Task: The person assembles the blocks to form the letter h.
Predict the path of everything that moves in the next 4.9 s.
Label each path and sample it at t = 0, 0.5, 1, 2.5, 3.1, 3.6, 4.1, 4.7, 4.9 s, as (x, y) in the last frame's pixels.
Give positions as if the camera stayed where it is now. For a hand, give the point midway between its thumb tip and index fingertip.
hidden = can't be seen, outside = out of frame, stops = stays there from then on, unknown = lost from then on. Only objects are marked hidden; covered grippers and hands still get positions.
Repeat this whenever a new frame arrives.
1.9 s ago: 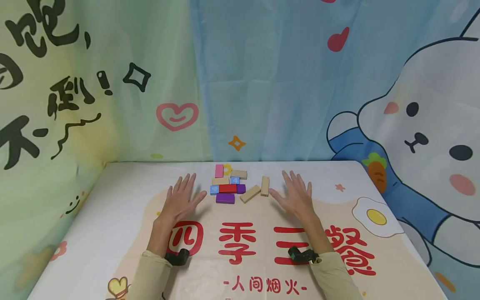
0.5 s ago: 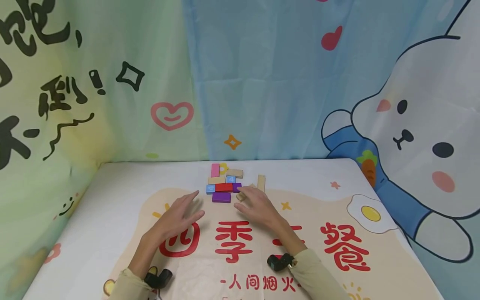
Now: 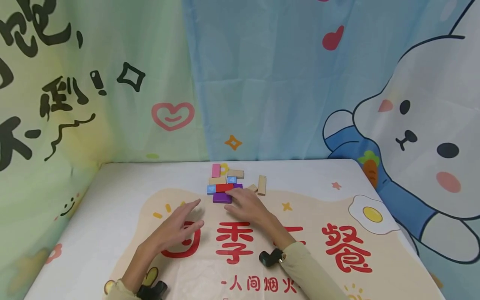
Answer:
purple rectangular block: (222, 198) (221, 198) (223, 203) (212, 251) (202, 260) stops
left hand: (209, 210) (207, 215) (207, 217) (204, 234) (204, 242) (206, 249) (209, 251) stops
right hand: (232, 198) (230, 198) (228, 201) (216, 249) (206, 258) (212, 251) (220, 242) (224, 235) (224, 235)

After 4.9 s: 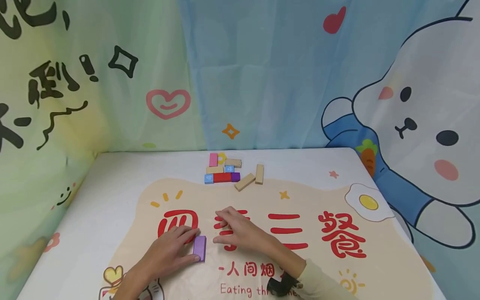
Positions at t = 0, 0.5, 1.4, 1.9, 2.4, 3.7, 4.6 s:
red rectangular block: (222, 178) (222, 178) (222, 178) (222, 178) (222, 178) (222, 184) (215, 201)
right hand: (221, 224) (222, 215) (223, 209) (228, 188) (228, 178) (230, 184) (219, 200)

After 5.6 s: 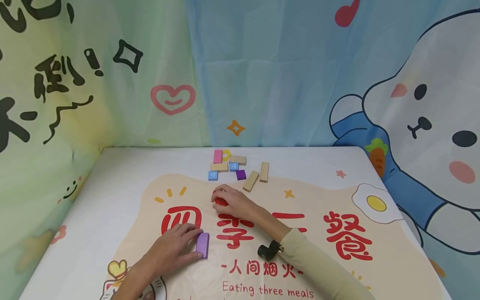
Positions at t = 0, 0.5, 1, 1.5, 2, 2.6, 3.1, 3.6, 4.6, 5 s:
red rectangular block: (221, 201) (218, 205) (212, 217) (208, 220) (205, 222) stops
right hand: (220, 203) (220, 211) (215, 215) (213, 219) stops

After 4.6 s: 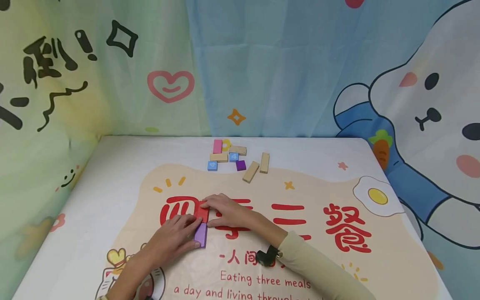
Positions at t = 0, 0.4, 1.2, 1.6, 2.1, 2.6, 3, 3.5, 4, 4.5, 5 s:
right hand: (211, 214) (210, 213) (211, 212) (211, 210) (214, 205) (223, 194) (230, 179) (232, 158) (228, 153) (225, 154) (218, 165)

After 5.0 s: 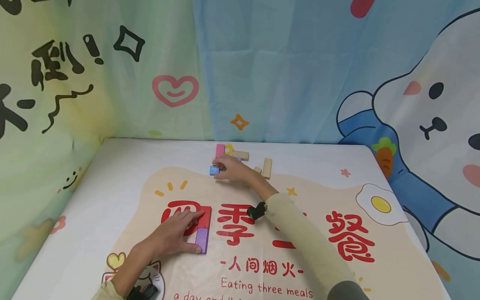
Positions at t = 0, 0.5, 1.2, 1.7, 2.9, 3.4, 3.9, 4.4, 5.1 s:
light blue square block: (215, 170) (214, 169) (207, 195) (206, 200) stops
right hand: (221, 169) (221, 170) (215, 195) (216, 200) (216, 200) (215, 196) (217, 192) (222, 173) (227, 161)

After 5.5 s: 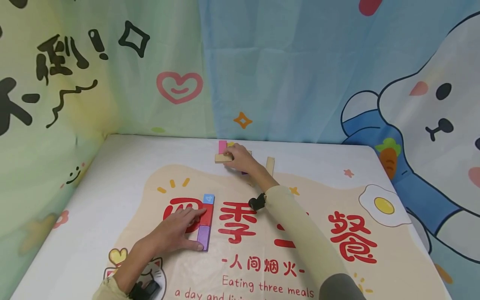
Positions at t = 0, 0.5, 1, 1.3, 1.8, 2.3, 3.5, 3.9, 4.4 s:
plain wooden rectangular block: (223, 158) (221, 163) (220, 165) (220, 165) (210, 181) stops
right hand: (230, 159) (230, 164) (226, 165) (226, 167) (215, 182) (214, 185) (216, 170) (227, 160) (240, 153)

